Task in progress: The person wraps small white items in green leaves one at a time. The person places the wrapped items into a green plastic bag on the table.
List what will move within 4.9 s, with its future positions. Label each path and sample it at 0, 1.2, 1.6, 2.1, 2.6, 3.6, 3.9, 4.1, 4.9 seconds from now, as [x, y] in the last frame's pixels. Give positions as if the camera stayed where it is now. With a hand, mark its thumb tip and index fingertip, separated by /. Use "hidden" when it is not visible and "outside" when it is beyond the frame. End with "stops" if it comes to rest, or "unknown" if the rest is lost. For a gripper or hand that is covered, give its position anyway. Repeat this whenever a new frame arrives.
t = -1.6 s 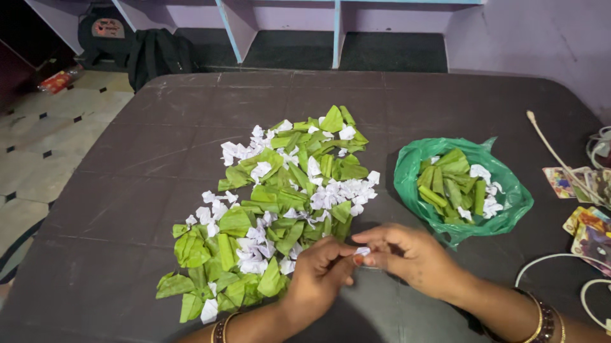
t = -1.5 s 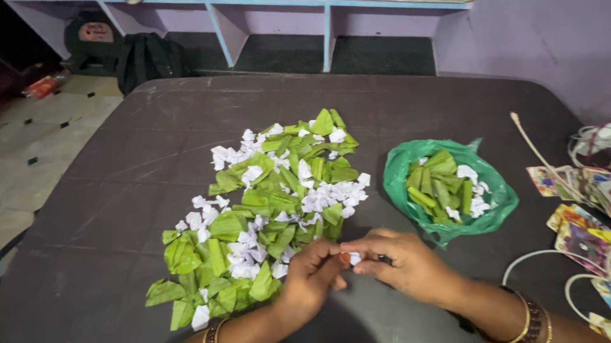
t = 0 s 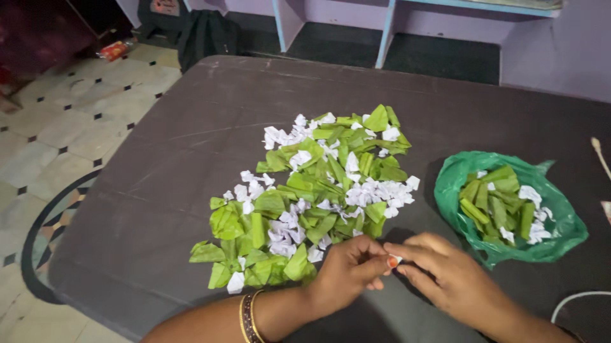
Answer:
small crumpled white paper: [396, 258] [415, 223] stops
small crumpled white paper: hidden hidden [399, 260] [398, 259] [388, 257] [396, 269] [394, 255] [403, 252] [385, 252]
left hand: [390, 262]/[387, 262] [374, 250]/[387, 230] [393, 269]/[384, 256] [394, 271]/[393, 274] [395, 277]/[382, 276] [375, 262]/[377, 249] [385, 262]/[380, 248] [384, 262]/[389, 255] [381, 258]/[384, 254]
right hand: [403, 272]/[389, 253] [403, 277]/[401, 269] [412, 262]/[403, 244] [415, 254]/[409, 242] [406, 274]/[393, 257] [404, 267]/[392, 257] [407, 255]/[404, 251] [420, 252]/[409, 246] [407, 263]/[394, 242]

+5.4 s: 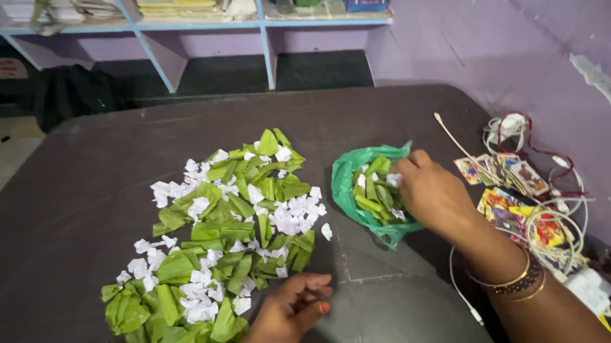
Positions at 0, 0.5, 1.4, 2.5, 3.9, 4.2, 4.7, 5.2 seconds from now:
green plastic bag: [377, 192] [390, 196] [410, 209] [439, 208] stops
pile of green leaves and white paper: [218, 233] [218, 233] [218, 233] [205, 253] [263, 219] [267, 208] stops
broad green leaf: hidden hidden hidden hidden hidden [310, 258] [303, 269] [322, 279]
left hand: [323, 309]/[325, 281] [385, 303]/[392, 260] [378, 193]/[365, 172] [189, 330]/[138, 286] [331, 341]/[324, 336] [301, 277]/[299, 273] [295, 272]/[294, 268] [300, 284]/[281, 244]
right hand: [400, 181]/[394, 169] [429, 197]/[440, 190] [429, 198]/[421, 184] [319, 310]/[316, 276] [319, 287]/[306, 244] [319, 269]/[320, 247] [315, 289]/[312, 272] [325, 258]/[321, 248]

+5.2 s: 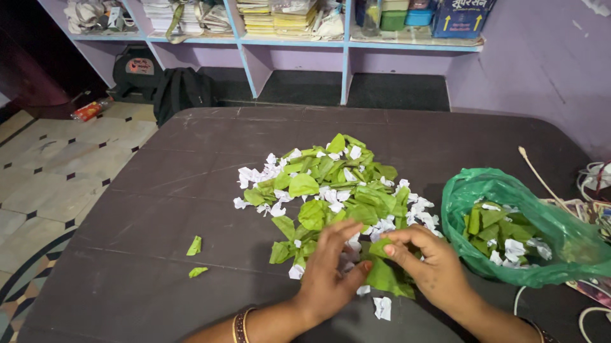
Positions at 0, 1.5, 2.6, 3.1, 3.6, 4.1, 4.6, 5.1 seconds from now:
small green leaf piece: hidden [365, 264] [371, 278] [367, 267] stops
broad green leaf: [384, 270] [385, 287] stops
left hand: [367, 265]/[357, 225] [366, 267]/[365, 276] [368, 268]/[370, 279] [370, 268]/[375, 276] [365, 268]/[369, 278] [365, 267]/[369, 276] [367, 277]/[370, 279] [364, 282]/[374, 272]
right hand: [389, 251]/[386, 242] [379, 265]/[371, 264] [379, 267]/[378, 264] [380, 269]/[376, 266] [382, 274]/[377, 265] [383, 274]/[377, 268] [380, 269]/[382, 262] [377, 271]/[375, 255]

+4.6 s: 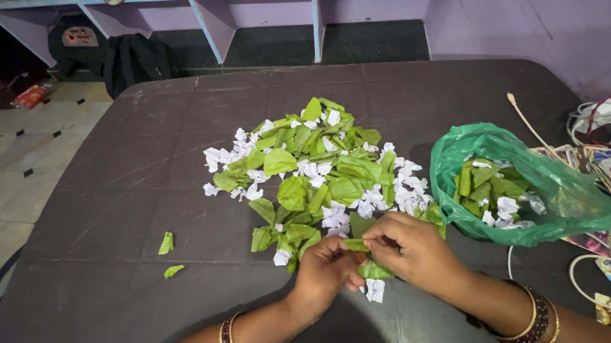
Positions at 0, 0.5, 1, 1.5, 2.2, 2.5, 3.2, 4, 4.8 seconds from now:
small green leaf piece: [356, 245] [356, 245] [481, 161] [507, 182] stops
small crumpled white paper: hidden hidden [409, 223] [403, 225] [369, 245] [362, 246] [357, 242] [355, 242] [351, 247]
left hand: [357, 255]/[360, 257] [354, 260]/[363, 248] [364, 269]/[370, 252] [358, 263]/[361, 238] [367, 265]/[362, 253] [361, 256]/[358, 239] [353, 247]/[355, 245] [343, 244]/[348, 245] [355, 257]/[351, 257]
right hand: [370, 247]/[371, 239] [367, 250]/[363, 233] [492, 182]/[488, 172] [413, 223]/[404, 212] [380, 247]/[387, 244] [372, 247]/[377, 249] [368, 259]/[354, 238] [370, 247]/[352, 238] [367, 260]/[360, 244]

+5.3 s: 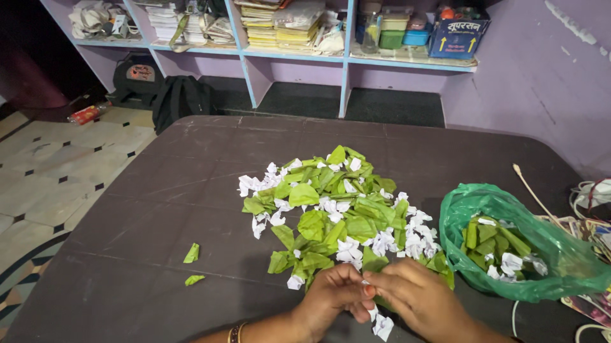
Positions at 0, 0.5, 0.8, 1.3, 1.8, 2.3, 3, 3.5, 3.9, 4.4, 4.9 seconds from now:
green plastic bag: [516, 245] [516, 245] [516, 245] [516, 245] [486, 234] [488, 240] stops
small crumpled white paper: [366, 282] [381, 269] [391, 261] hidden hidden hidden hidden hidden hidden hidden hidden
small crumpled white paper: [383, 327] [383, 327] [383, 327] [383, 327] [383, 327] [380, 312] [370, 289] [366, 282] [371, 286] [364, 286] [365, 278]
left hand: [367, 287]/[366, 289] [365, 287]/[368, 296] [366, 291]/[369, 278] [369, 322]/[382, 312] [377, 332]/[378, 322] [372, 315]/[371, 307] [360, 280]/[364, 280] [374, 295]/[375, 289] [371, 287]/[368, 304] [365, 287]/[352, 274] [370, 290]/[359, 265]
right hand: [382, 296]/[369, 276] [385, 300]/[374, 286] [398, 272]/[396, 261] [481, 236]/[480, 228] [450, 240]/[456, 226] [389, 318]/[385, 300] [379, 281]/[381, 282] [381, 278]/[383, 280] [382, 281]/[372, 269] [377, 287]/[377, 289] [379, 277]/[382, 285]

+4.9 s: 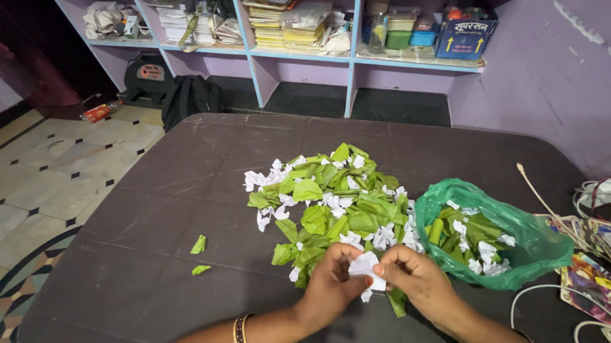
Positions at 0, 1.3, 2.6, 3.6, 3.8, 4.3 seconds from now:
small crumpled white paper: [367, 271] [375, 280] [374, 275] [378, 275] [374, 271] [373, 268]
left hand: [370, 281]/[360, 257] [370, 282]/[364, 273] [369, 277]/[372, 266] [364, 276]/[364, 269] [366, 275]/[361, 266] [367, 273]/[370, 264]
right hand: [379, 269]/[383, 277] [391, 276]/[381, 277] [382, 267]/[367, 276] [380, 277]/[378, 270] [382, 279]/[374, 269] [388, 268]/[386, 264]

